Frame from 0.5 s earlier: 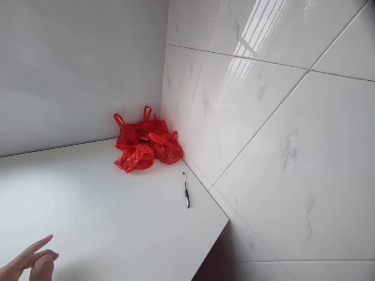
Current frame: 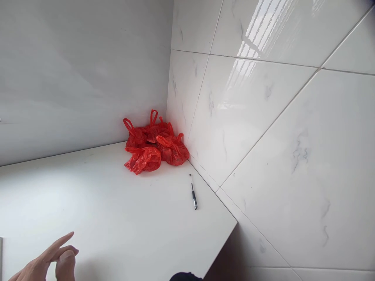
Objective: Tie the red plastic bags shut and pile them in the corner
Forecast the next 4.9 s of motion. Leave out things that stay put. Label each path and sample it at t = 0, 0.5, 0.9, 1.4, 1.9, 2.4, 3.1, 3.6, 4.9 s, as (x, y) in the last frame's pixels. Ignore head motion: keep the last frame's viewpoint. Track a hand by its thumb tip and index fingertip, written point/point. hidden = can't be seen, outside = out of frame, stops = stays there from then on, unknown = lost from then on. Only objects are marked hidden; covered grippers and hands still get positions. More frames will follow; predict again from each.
red plastic bag: (144, 160) (144, 160) (136, 174) (120, 219) (121, 223) (123, 222) (121, 227) (126, 228) (84, 237)

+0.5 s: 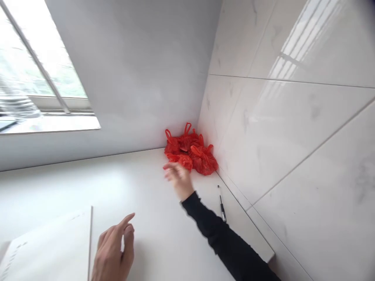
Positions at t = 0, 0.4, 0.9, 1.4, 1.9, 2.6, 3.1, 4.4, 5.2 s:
red plastic bag: (180, 162) (173, 173) (162, 208) (162, 212) (163, 212) (163, 215) (166, 217) (142, 214) (148, 227)
left hand: (135, 230)/(136, 215) (122, 229)/(124, 215) (149, 215)/(148, 201) (136, 215)/(138, 213) (136, 217)/(138, 213) (146, 216)/(138, 206) (143, 218)/(142, 213) unknown
right hand: (180, 163)/(181, 157) (180, 173)/(179, 169) (175, 202)/(175, 204) (179, 198)/(176, 194) (185, 192)/(179, 186) (177, 201)/(177, 198) (183, 195)/(184, 196) (160, 171)/(164, 159) (161, 218)/(156, 201)

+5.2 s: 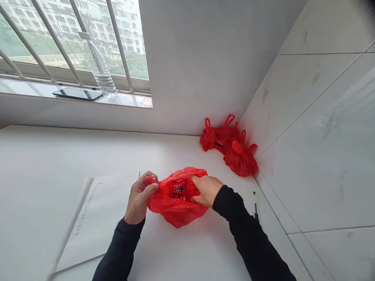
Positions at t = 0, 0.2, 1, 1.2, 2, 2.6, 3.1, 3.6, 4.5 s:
red plastic bag: (179, 200) (178, 200) (174, 198) (173, 200) (174, 196) (165, 199) (163, 196) (170, 192) (165, 180)
left hand: (159, 185)/(155, 187) (164, 187)/(152, 188) (151, 197)/(143, 194) (155, 198)/(144, 198) (156, 198)/(142, 200) (131, 189)/(123, 194) (129, 186)/(123, 193) (163, 174)/(150, 163) (172, 149)/(163, 159)
right hand: (193, 198)/(189, 180) (192, 191)/(181, 183) (183, 191)/(171, 188) (180, 198)/(169, 193) (186, 207)/(177, 204) (174, 222)/(163, 209) (175, 195)/(168, 186) (182, 178)/(182, 171) (181, 179)/(176, 168)

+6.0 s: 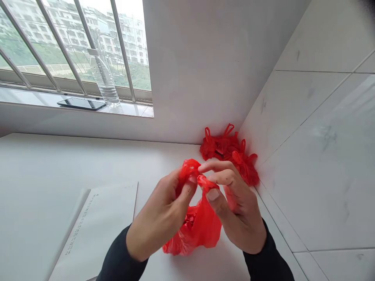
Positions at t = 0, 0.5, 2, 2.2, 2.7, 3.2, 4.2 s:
red plastic bag: (195, 222) (197, 235) (177, 214) (179, 208) (182, 182) (187, 190) (172, 196)
left hand: (199, 184)/(198, 195) (213, 204)/(192, 225) (174, 182)/(192, 174) (177, 184)/(190, 170) (157, 163)/(164, 161) (158, 150)/(158, 168) (155, 154)/(160, 166)
right hand: (213, 188)/(207, 188) (209, 189)/(202, 182) (193, 178)/(187, 181) (195, 175)/(193, 182) (203, 163)/(203, 169) (217, 154)/(212, 165) (185, 176)/(188, 176)

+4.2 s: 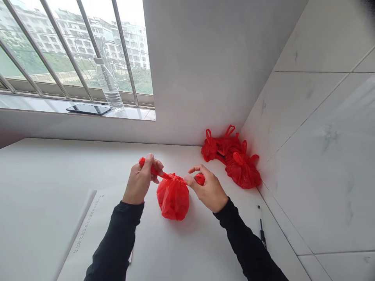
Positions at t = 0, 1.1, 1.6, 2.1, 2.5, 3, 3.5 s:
red plastic bag: (173, 197) (174, 212) (163, 223) outside hidden hidden hidden
left hand: (157, 156)/(162, 168) (173, 181)/(173, 173) (136, 219)/(158, 210) unknown
right hand: (186, 177)/(189, 177) (183, 206)/(177, 193) (173, 206)/(163, 200) outside outside outside outside

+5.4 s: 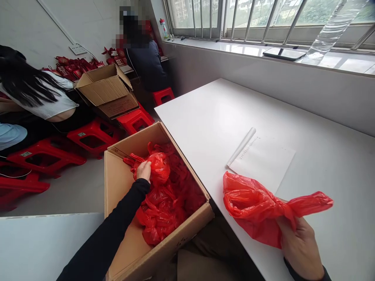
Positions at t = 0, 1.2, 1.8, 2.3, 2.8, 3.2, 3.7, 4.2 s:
red plastic bag: (261, 211) (256, 208) (209, 207) (185, 188) (175, 180) hidden hidden hidden
right hand: (274, 210)/(267, 200) (271, 210)/(266, 200) (228, 247)/(220, 227) (239, 228)/(232, 207) (242, 221)/(232, 205) (244, 220)/(234, 206) stops

